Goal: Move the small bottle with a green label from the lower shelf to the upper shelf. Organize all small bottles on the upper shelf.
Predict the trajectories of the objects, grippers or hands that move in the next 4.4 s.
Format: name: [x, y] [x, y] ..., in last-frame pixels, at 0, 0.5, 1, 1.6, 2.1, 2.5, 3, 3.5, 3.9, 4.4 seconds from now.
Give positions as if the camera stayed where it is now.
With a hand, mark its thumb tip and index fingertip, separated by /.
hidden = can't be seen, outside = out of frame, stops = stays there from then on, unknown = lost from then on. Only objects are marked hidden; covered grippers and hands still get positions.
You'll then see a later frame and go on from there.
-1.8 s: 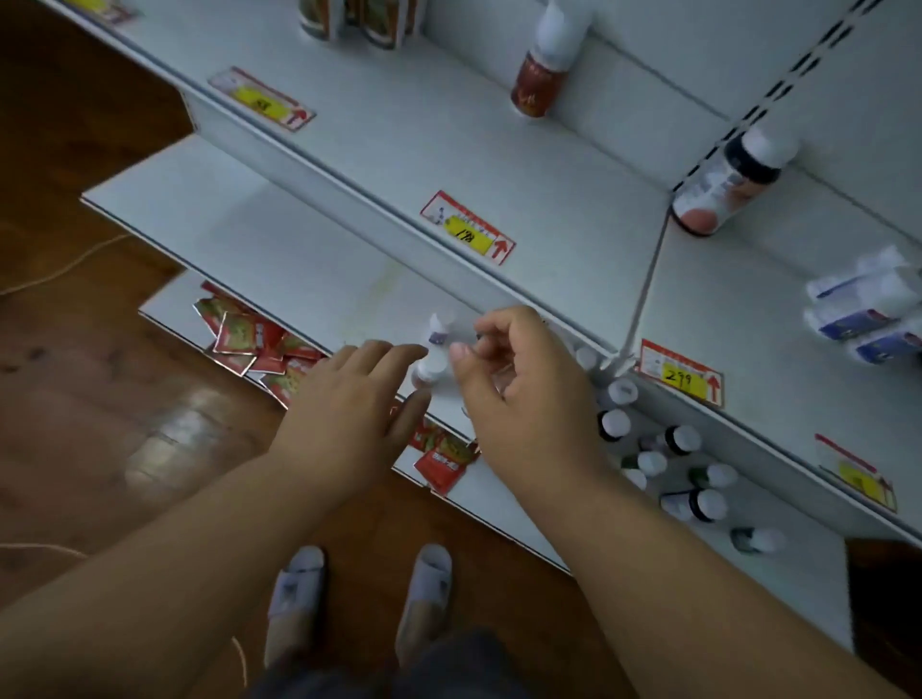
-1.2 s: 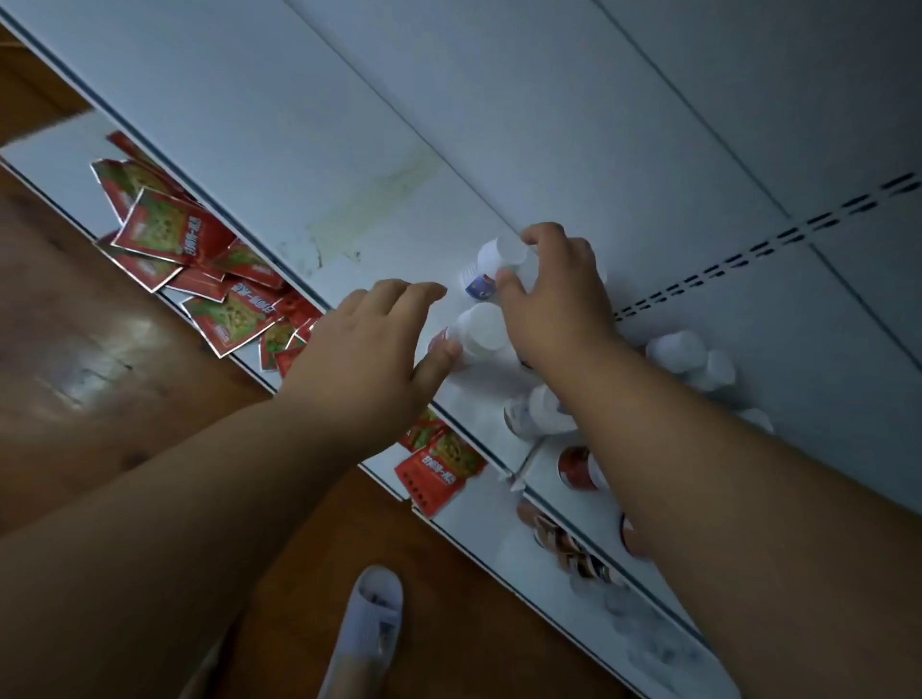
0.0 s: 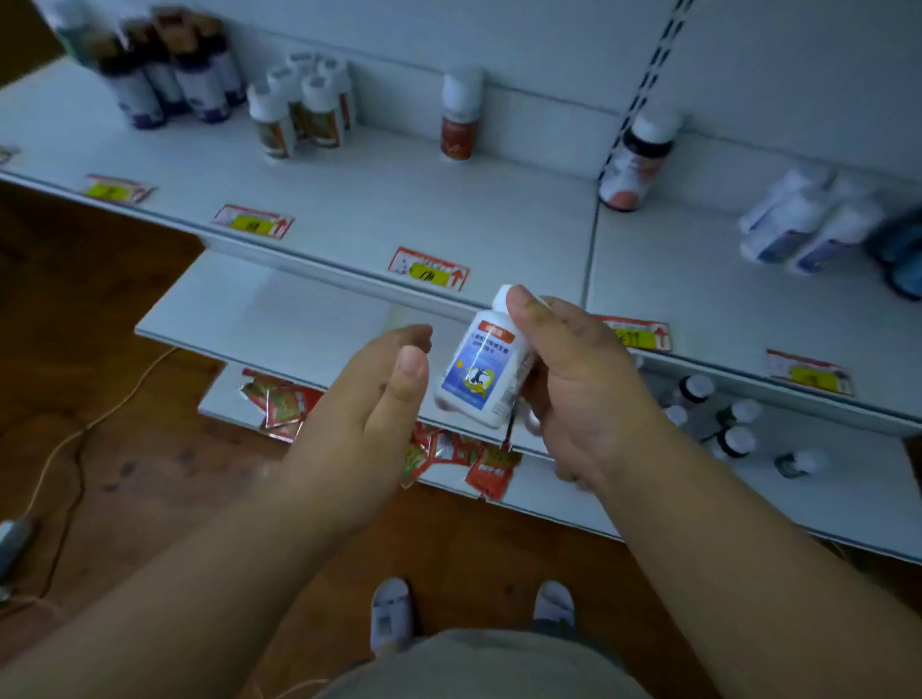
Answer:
white bottle with blue label: [487, 360] [883, 325] [794, 255] [781, 259] stops
white bottle with red label: [445, 388] [445, 388] [445, 388] [445, 388] [445, 388] [445, 388] [445, 388] [430, 396] [394, 412] [497, 255]
left hand: [434, 353]/[461, 328] outside/[847, 309] [782, 308]/[751, 250] [784, 305]/[755, 244] [608, 400]/[582, 343] [379, 409]/[382, 354] [412, 414]/[406, 380] [402, 405]/[387, 384] [294, 403]/[349, 388] [426, 261]/[451, 235]
right hand: [518, 291]/[516, 324] outside/[920, 290] [815, 238]/[821, 222] [819, 266]/[853, 233] [676, 320]/[682, 274] [418, 382]/[430, 350] [432, 397]/[447, 369] [424, 383]/[435, 369] [388, 374]/[385, 342] [511, 176]/[504, 140]

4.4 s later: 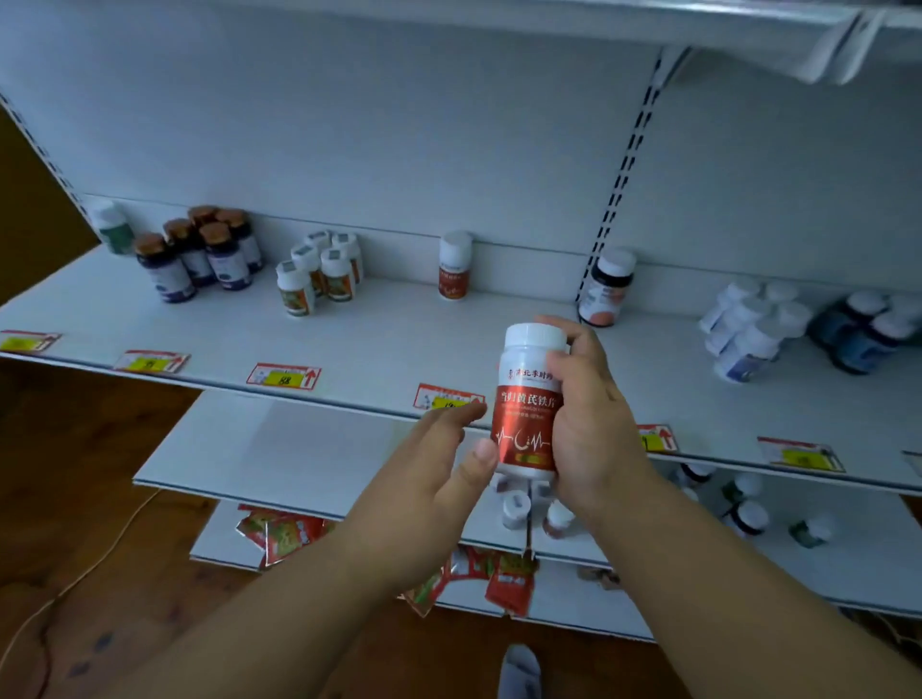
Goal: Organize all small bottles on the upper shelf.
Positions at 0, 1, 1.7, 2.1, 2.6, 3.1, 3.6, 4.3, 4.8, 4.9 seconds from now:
white bottle with red label: [529, 401] [487, 270] stops
white bottle with gold-trimmed label: [514, 507] [514, 507] [514, 507] [514, 507] [514, 507] [509, 508] [511, 506] [634, 567] outside outside
left hand: [497, 435]/[492, 392] [458, 314]/[439, 275] [450, 327]/[430, 288] [437, 440]/[433, 398] [393, 506]/[402, 459] [458, 530]/[462, 493] [467, 530]/[467, 502] [571, 547]/[614, 543] outside outside
right hand: [539, 347]/[531, 323] [467, 273]/[496, 248] [469, 293]/[499, 262] [463, 381]/[476, 358] [415, 474]/[433, 447] [490, 516]/[509, 488] [494, 505]/[508, 495] [645, 521]/[631, 504] outside outside

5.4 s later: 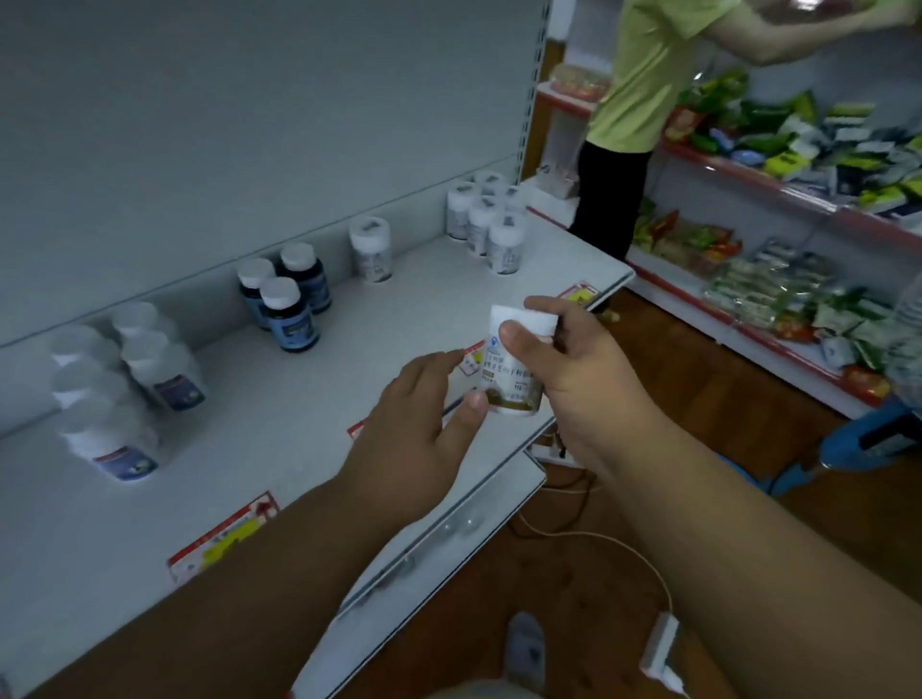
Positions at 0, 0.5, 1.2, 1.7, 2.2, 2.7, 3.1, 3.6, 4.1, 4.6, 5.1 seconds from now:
white bottle with gold-trimmed label: [516, 359] [452, 257] [403, 234] stops
left hand: [482, 387]/[475, 349] [447, 285]/[411, 270] [402, 272]/[367, 221] [421, 313]/[379, 269] [352, 582]/[282, 562] outside outside outside outside unknown
right hand: [501, 326]/[518, 303] [440, 253]/[451, 219] [410, 241]/[399, 211] [408, 260]/[402, 217] [305, 498]/[278, 462] outside outside outside outside unknown

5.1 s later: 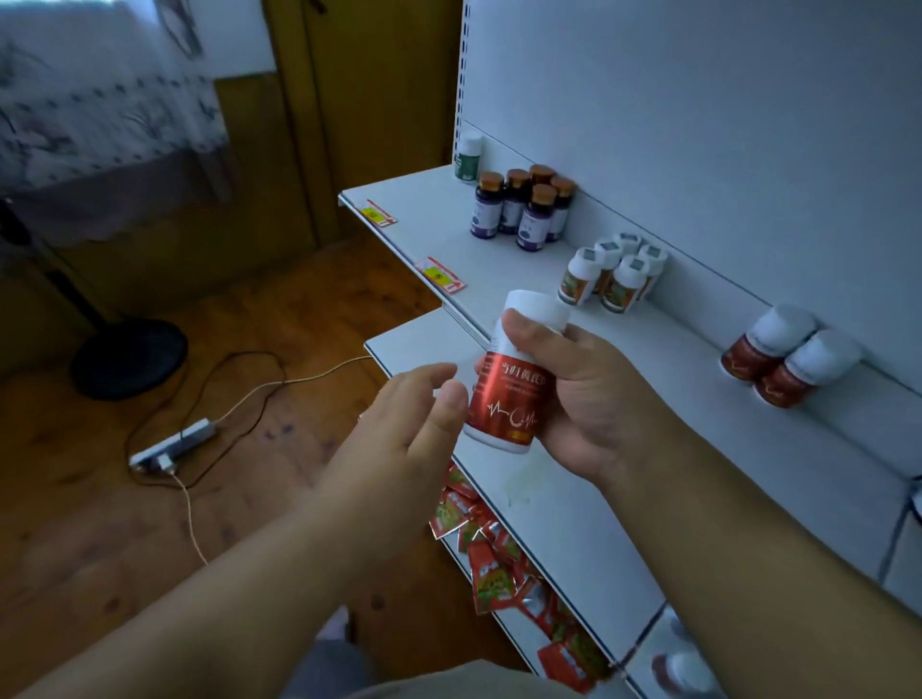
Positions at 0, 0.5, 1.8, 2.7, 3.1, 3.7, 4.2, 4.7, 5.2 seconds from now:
white bottle with red label: [516, 372] [481, 297] [717, 444] [835, 451] [744, 373] [744, 361] [751, 358] stops
left hand: [454, 377]/[459, 358] [414, 254]/[452, 273] [618, 354]/[665, 392] [805, 444]/[774, 407] [726, 407]/[711, 360] [716, 404]/[710, 354] [726, 540]/[762, 513] [641, 687]/[678, 679] [626, 653]/[650, 635]
right hand: [499, 328]/[499, 327] [458, 221]/[486, 248] [766, 355]/[752, 380] [851, 412]/[888, 413] [741, 351]/[789, 354] [749, 356]/[810, 353] [840, 552]/[881, 554] outside [658, 647]/[702, 679]

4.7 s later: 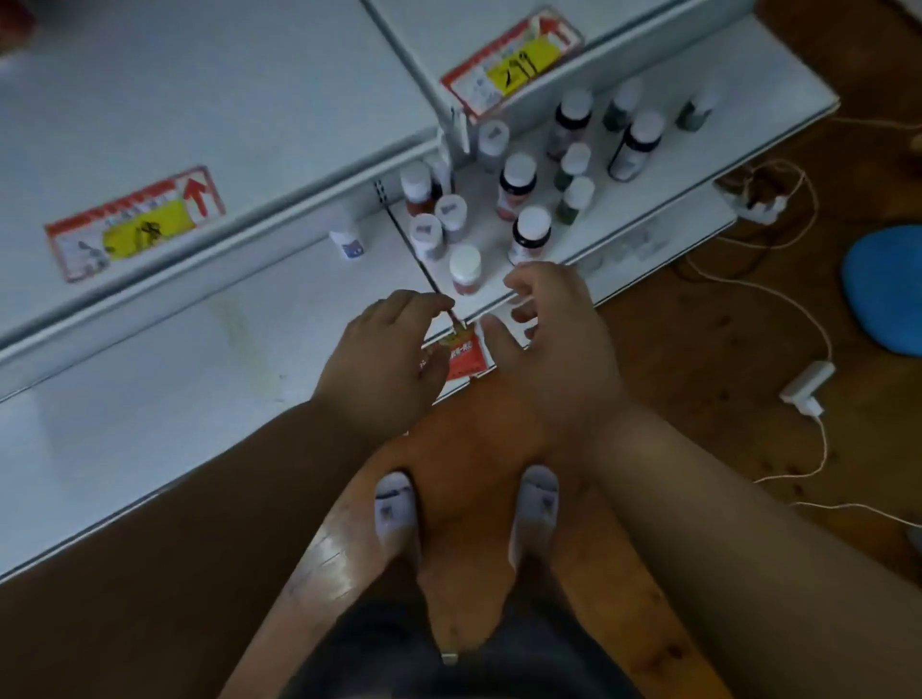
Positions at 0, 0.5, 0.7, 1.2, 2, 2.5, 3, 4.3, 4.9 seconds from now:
white bottle with red label: [465, 268] [464, 264] [467, 283] [721, 304] outside outside outside hidden hidden
left hand: [449, 349]/[449, 301] [438, 327]/[428, 295] [442, 316]/[429, 293] [648, 375]/[615, 303] unknown
right hand: [487, 316]/[504, 282] [445, 284]/[475, 253] [453, 279]/[472, 272] [841, 180]/[703, 211] unknown

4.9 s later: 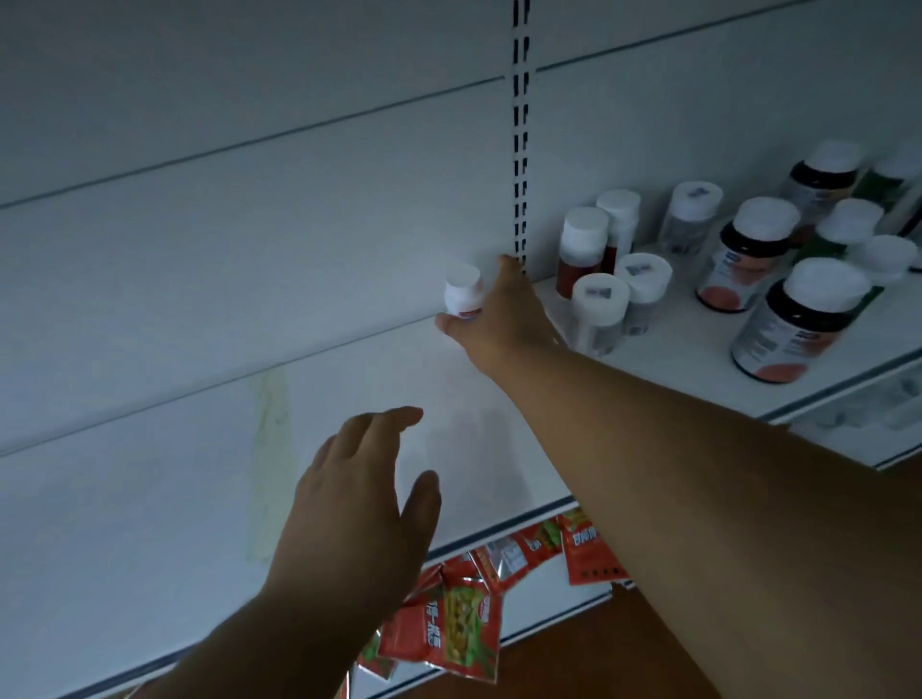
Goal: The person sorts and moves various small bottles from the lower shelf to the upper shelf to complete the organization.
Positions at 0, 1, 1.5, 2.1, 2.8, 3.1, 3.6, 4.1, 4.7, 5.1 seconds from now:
white bottle with blue label: [464, 291] hidden hidden hidden outside outside outside outside hidden hidden

